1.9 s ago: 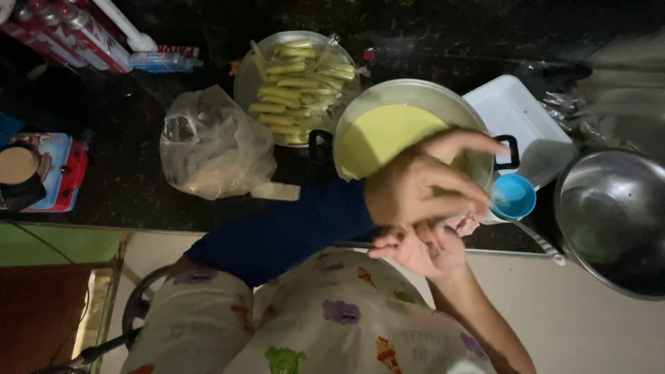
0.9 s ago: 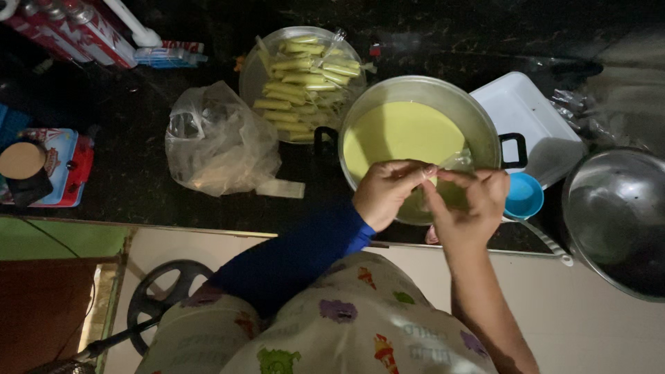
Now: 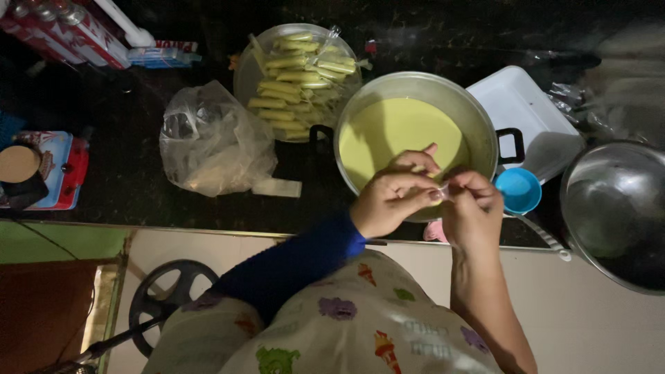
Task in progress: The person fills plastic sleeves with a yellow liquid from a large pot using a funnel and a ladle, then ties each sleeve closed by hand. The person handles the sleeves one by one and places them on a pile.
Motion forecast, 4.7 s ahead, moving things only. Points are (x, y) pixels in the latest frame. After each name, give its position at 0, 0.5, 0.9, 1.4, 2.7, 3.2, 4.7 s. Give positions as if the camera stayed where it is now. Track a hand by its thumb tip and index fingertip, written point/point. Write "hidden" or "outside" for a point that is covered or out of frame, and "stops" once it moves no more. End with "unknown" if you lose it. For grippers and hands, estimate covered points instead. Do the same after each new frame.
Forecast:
plastic sleeve of yellow liquid: (436, 195) (420, 206) (425, 197) (423, 180) (330, 55) hidden hidden
left hand: (436, 198)/(440, 194) (427, 185)/(437, 182) (423, 185)/(421, 187) (425, 194)/(438, 172) (325, 46)/(314, 29) (301, 38)/(291, 36) (287, 184)/(285, 182)
right hand: (452, 188)/(453, 185) (440, 194)/(444, 177) (453, 178)/(456, 173) (436, 185)/(439, 183) (471, 199)/(482, 171) (487, 225)/(495, 206) (420, 229)/(423, 209)

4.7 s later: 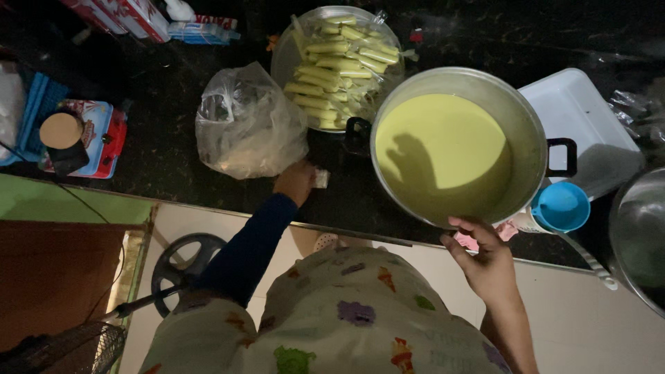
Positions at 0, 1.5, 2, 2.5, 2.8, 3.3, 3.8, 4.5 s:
clear plastic sleeve for yellow liquid: hidden (376, 203) (418, 217) (432, 219) (436, 219) (468, 232) (478, 217) (476, 216)
blue plastic funnel: (561, 207) (561, 207) (561, 207) (561, 207) (561, 207) (561, 207) (570, 198) (625, 190)
left hand: (312, 179)/(310, 177) (365, 172)/(375, 171) (425, 178)/(435, 176) (441, 195)/(454, 189) (450, 193)/(465, 191) (474, 213)/(482, 211) (475, 206)/(488, 206) (476, 198)/(494, 194)
right hand: (447, 242)/(453, 221) (379, 220)/(374, 217) (415, 247)/(408, 240) (421, 246)/(413, 238) (419, 249)/(412, 239) (458, 263)/(462, 251) (527, 209)/(540, 208) (657, 222)/(655, 220)

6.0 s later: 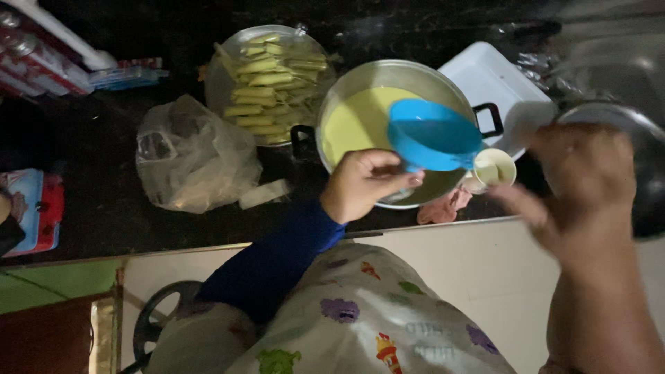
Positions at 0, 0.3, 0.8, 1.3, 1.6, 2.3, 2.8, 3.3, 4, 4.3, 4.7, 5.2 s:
blue plastic funnel: (432, 136) (405, 141) (380, 132) (373, 121) (365, 110) (377, 100) (387, 92) (405, 90) (425, 86) (433, 83) (429, 83) (428, 90)
white plastic ladle: (497, 179) (519, 192) (538, 175) (451, 119) (431, 125) (432, 145) (478, 119) (534, 71) (546, 77) (545, 85) (548, 106) (517, 189)
left hand: (410, 180)/(418, 171) (379, 175)/(383, 164) (364, 168)/(352, 128) (362, 163)/(341, 123) (353, 159)/(333, 116) (361, 148)/(345, 103) (373, 133)/(355, 97) (387, 126)/(370, 93) (406, 120)/(391, 86) (412, 122)/(396, 83) (411, 125)/(396, 93) (409, 130)/(393, 95)
right hand: (486, 189)/(518, 154) (528, 196)/(537, 200) (579, 197)/(581, 211) (467, 131)/(469, 130) (447, 141)/(448, 135) (460, 164)/(457, 153) (538, 147)/(538, 136) (617, 116)/(618, 111) (634, 129)/(644, 114) (618, 144)/(630, 136) (614, 169)/(618, 171) (533, 198)/(527, 187)

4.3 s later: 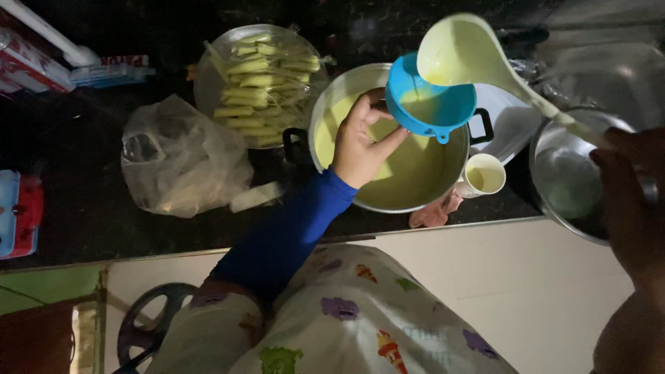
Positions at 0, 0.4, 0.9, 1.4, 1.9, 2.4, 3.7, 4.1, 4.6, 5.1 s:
clear plastic sleeve for yellow liquid: hidden hidden hidden hidden (393, 165) (410, 158) (405, 170) (385, 172) (398, 192) (405, 187)
blue plastic funnel: (430, 96) (426, 96) (425, 102) (420, 105) (430, 107) (469, 98) (506, 168) stops
white plastic ladle: (535, 100) (535, 118) (506, 196) (509, 197) (513, 198) (523, 202) stops
left hand: (408, 131)/(394, 93) (407, 133)/(393, 103) (405, 139)/(389, 105) (401, 142)/(388, 107) (407, 153)/(394, 110) (401, 164)/(406, 124) (401, 180)/(386, 101) (407, 183)/(421, 159) (407, 186)/(426, 181) (409, 192)/(429, 190)
right hand: (601, 156)/(611, 148) (596, 177)/(600, 180) (521, 204)/(516, 193) (435, 155)/(441, 146) (468, 124)/(480, 135) (522, 128)/(528, 139) (410, 163)/(405, 147) (399, 174)/(396, 162) (412, 173)/(412, 157) (424, 169)/(425, 157)

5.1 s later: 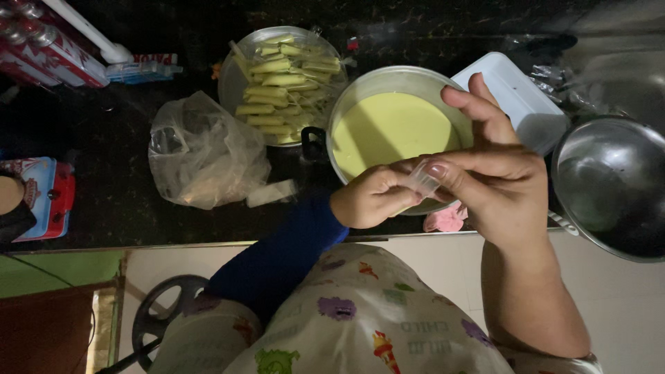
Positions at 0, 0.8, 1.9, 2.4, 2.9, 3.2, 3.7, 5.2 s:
clear plastic sleeve for yellow liquid: (415, 191) (405, 187) (411, 199) (416, 207) (416, 204) (419, 204) (415, 226) (412, 185)
left hand: (419, 196)/(440, 195) (428, 193)/(446, 186) (416, 178)/(444, 184) (426, 188)/(432, 207) (427, 181)/(439, 196) (426, 186)/(444, 204) (431, 200)/(456, 208) (420, 153)/(428, 169)
right hand: (434, 173)/(436, 162) (418, 182)/(418, 169) (452, 158)/(455, 146) (495, 130)/(497, 126) (561, 135)/(528, 113) (505, 166)/(466, 138) (462, 196)/(442, 189) (429, 195)/(459, 131)

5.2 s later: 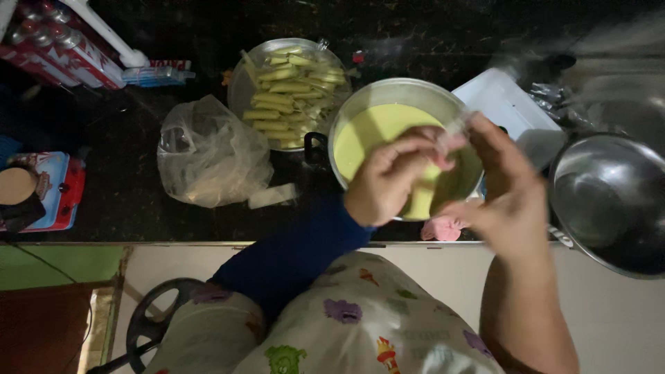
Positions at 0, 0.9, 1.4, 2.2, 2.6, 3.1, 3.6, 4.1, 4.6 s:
clear plastic sleeve for yellow liquid: (424, 187) (413, 173) (373, 205) (374, 210) (389, 194) (397, 222) (410, 179) (418, 176) (424, 194)
left hand: (433, 156)/(440, 172) (404, 142)/(414, 149) (393, 196)/(395, 201) (396, 200)/(398, 205) (385, 199)/(379, 198) (413, 208)/(419, 208) (403, 177)/(411, 175) (408, 178)/(420, 172) (414, 193)/(418, 187)
right hand: (442, 197)/(473, 136) (422, 208)/(418, 198) (445, 187)/(437, 174) (423, 216)/(409, 175) (422, 211)/(423, 205) (445, 208)/(436, 214) (397, 199)/(417, 184) (410, 187)/(418, 178) (436, 202)/(438, 197)

